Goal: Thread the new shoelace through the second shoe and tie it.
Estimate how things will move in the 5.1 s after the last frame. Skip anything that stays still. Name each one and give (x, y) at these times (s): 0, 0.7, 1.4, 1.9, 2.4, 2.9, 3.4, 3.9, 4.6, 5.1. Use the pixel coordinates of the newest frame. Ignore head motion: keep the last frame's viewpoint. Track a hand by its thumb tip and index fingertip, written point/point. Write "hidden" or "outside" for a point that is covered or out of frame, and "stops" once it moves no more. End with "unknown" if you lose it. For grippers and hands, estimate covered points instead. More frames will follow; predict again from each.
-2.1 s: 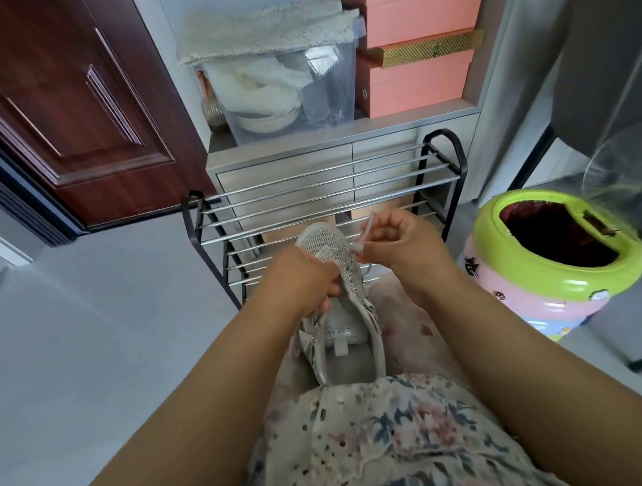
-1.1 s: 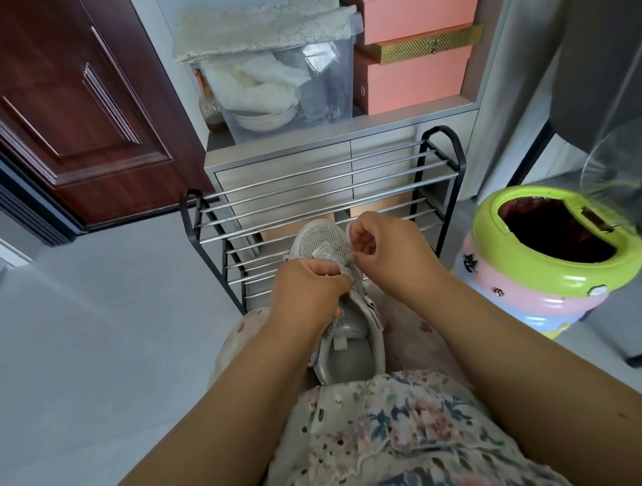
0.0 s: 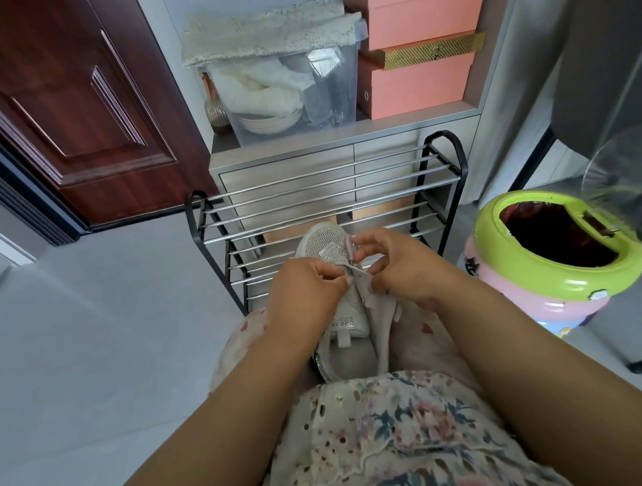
grey mesh sneaker: (348, 309) (349, 307) (350, 309) (353, 309) (351, 309) (345, 310) (341, 317) (336, 310) (334, 314) (331, 312)
pale pink shoelace: (351, 267) (352, 267) (352, 269) (354, 268) (354, 268) (353, 272) (288, 228) (310, 226) (292, 257) (293, 255)
left hand: (351, 272)/(350, 271) (348, 274)/(350, 268) (352, 276)/(353, 276) (351, 274)/(350, 290) (355, 274)/(351, 287) (353, 280)/(358, 296) (266, 168)/(278, 141) (314, 258)/(316, 249) (302, 258)/(304, 258) (305, 263)/(305, 264)
right hand: (373, 289)/(351, 241) (373, 278)/(346, 251) (379, 279)/(348, 265) (382, 283)/(352, 264) (377, 286)/(350, 260) (372, 279)/(344, 256) (291, 288)/(294, 288) (296, 234)/(312, 252) (306, 275)/(340, 287) (309, 291)/(324, 290)

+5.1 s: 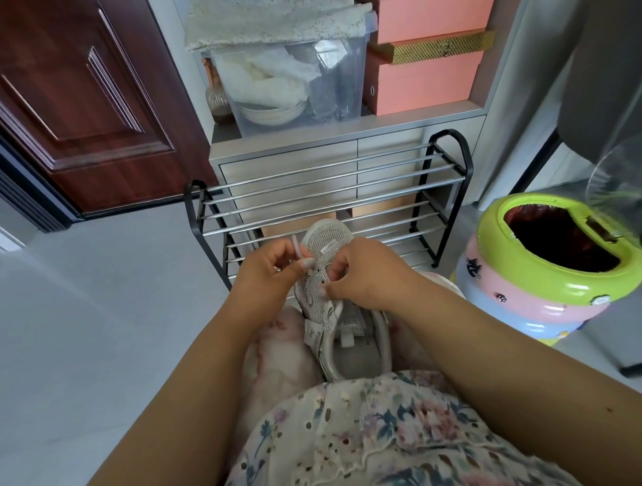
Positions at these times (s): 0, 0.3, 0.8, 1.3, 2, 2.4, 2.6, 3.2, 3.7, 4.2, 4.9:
pale pink shoelace: (299, 251) (299, 252) (309, 262) (314, 266) (332, 266) (319, 270) stops
left hand: (311, 259)/(311, 260) (311, 259)/(311, 266) (322, 265)/(313, 276) (319, 264)/(311, 275) (333, 281)/(313, 281) (304, 287)/(308, 283) (314, 282)/(316, 281) (315, 276)/(316, 258) (310, 286)/(318, 285) (310, 288)/(317, 272) (307, 290)/(311, 270)
right hand: (314, 289)/(330, 288) (314, 289)/(328, 286) (312, 290)/(327, 286) (311, 293)/(327, 292) (355, 252)/(337, 258) (329, 282)/(326, 280) (338, 284)/(323, 273) (346, 282)/(327, 273) (347, 282)/(329, 271) (325, 280)/(318, 274) (341, 280)/(342, 283)

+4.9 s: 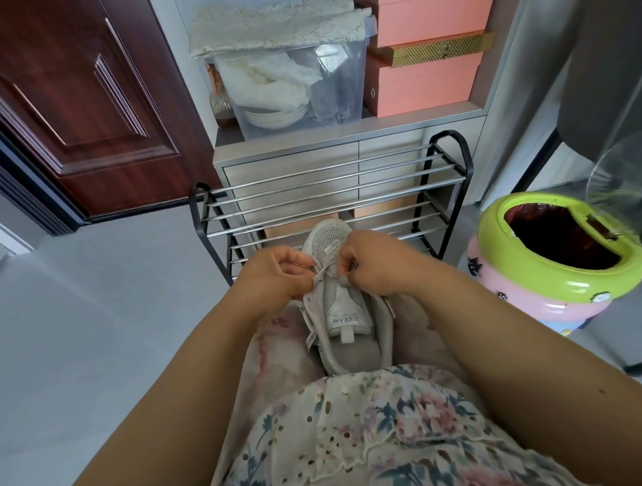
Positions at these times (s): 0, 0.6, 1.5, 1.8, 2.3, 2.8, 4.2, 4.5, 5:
pale pink shoelace: (325, 269) (323, 275) (340, 260) (329, 257) (335, 263) (331, 235) (330, 212) (326, 211) (323, 214)
left hand: (308, 288)/(313, 268) (313, 287)/(317, 270) (328, 252)/(332, 267) (325, 252)/(332, 267) (324, 248)/(329, 264) (324, 233)/(330, 234) (281, 221)/(293, 256) (278, 233)/(295, 243) (296, 239)/(301, 254)
right hand: (342, 278)/(343, 281) (342, 310)/(339, 307) (375, 277)/(345, 261) (363, 272)/(338, 266) (347, 285)/(344, 275) (334, 247)/(342, 250) (325, 207)/(319, 224) (323, 212)/(318, 227) (322, 214)/(323, 232)

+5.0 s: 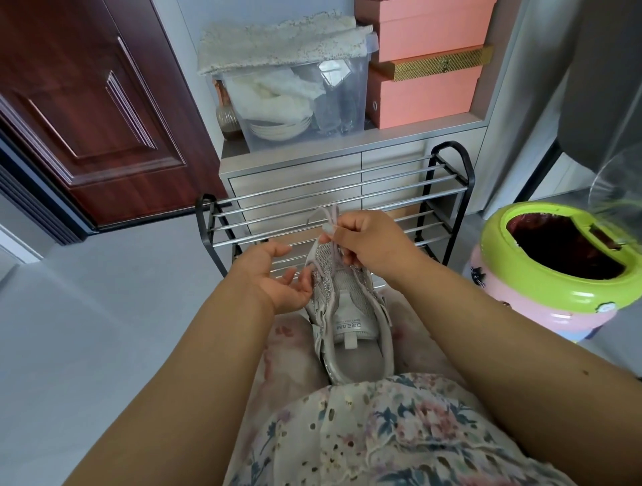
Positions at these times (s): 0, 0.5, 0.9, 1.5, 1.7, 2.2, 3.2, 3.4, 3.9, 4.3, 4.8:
pale pink shoelace: (327, 225) (326, 231) (326, 233) (323, 216) (327, 204) (327, 188) (314, 167) (317, 173) (316, 197) (321, 203) (327, 184)
left hand: (300, 250)/(305, 264) (319, 256)/(316, 265) (319, 259)/(319, 262) (303, 209)/(317, 215) (287, 177)/(321, 191) (291, 159)/(305, 168) (309, 146)/(324, 153) (316, 154)/(323, 155) (312, 151)/(321, 155) (306, 155)/(320, 175) (337, 210)/(347, 227)
right hand: (326, 226)/(327, 243) (322, 227)/(320, 244) (326, 227)/(321, 241) (331, 224)/(330, 241) (332, 220)/(330, 237) (327, 137)/(320, 151) (314, 92)/(307, 105) (321, 106)/(315, 112) (318, 218)/(315, 233) (319, 166)/(315, 181) (320, 95)/(315, 118)

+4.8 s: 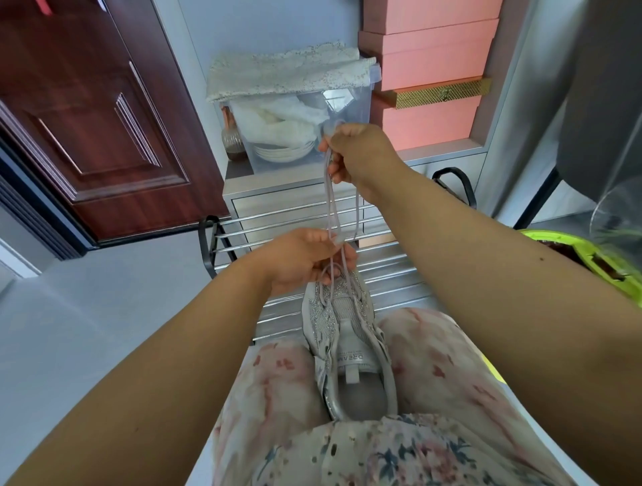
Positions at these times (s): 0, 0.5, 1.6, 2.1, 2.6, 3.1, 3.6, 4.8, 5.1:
pale pink shoelace: (332, 215) (335, 207) (307, 192) (316, 278) (314, 287) (311, 294) (310, 294) (321, 267) (307, 307)
left hand: (341, 241)/(351, 259) (329, 215)/(342, 231) (297, 259)/(302, 270) (305, 306)/(308, 300) (310, 311)/(312, 303) (313, 313)/(313, 305) (312, 310)/(313, 305) (285, 217)/(294, 216) (266, 250)/(272, 256)
right hand: (326, 130)/(321, 152) (339, 148)/(327, 159) (322, 115)/(327, 148) (344, 217)/(355, 235) (340, 277)/(347, 315) (337, 308)/(331, 312) (336, 315)/(328, 311) (381, 261)/(384, 268) (398, 248)/(400, 260)

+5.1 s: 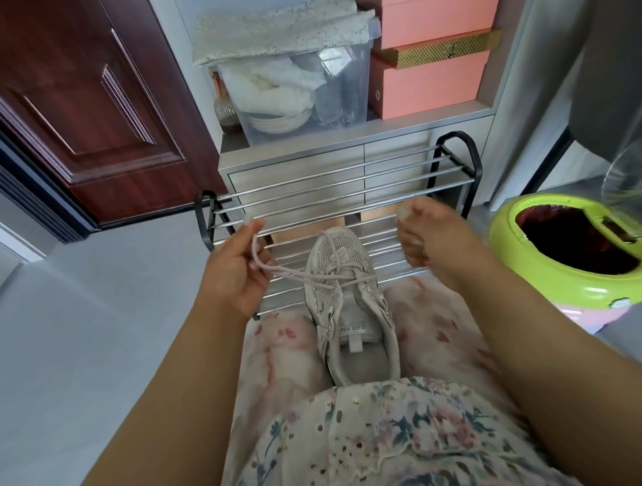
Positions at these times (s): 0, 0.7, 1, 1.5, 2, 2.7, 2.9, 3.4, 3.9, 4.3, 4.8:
pale pink shoelace: (306, 276) (322, 273) (335, 272) (355, 277) (388, 299) (362, 244) (368, 219) (393, 214) (383, 195) (366, 198) (368, 244)
left hand: (261, 219)/(267, 224) (291, 264)/(295, 263) (304, 276)/(306, 276) (327, 277)/(323, 284) (327, 238)/(323, 261) (383, 194)/(388, 231) (364, 166)/(378, 201) (337, 185)/(329, 176) (397, 249)/(385, 246) (365, 216)/(365, 230) (347, 226)/(349, 240)
right hand: (399, 212)/(401, 224) (383, 230)/(402, 239) (377, 246)/(384, 257) (424, 208)/(429, 222) (387, 257)/(426, 271) (358, 240)/(355, 201) (365, 230)/(380, 241) (396, 185)/(389, 213) (412, 153)/(402, 177) (370, 204)/(372, 224) (377, 219)/(378, 232)

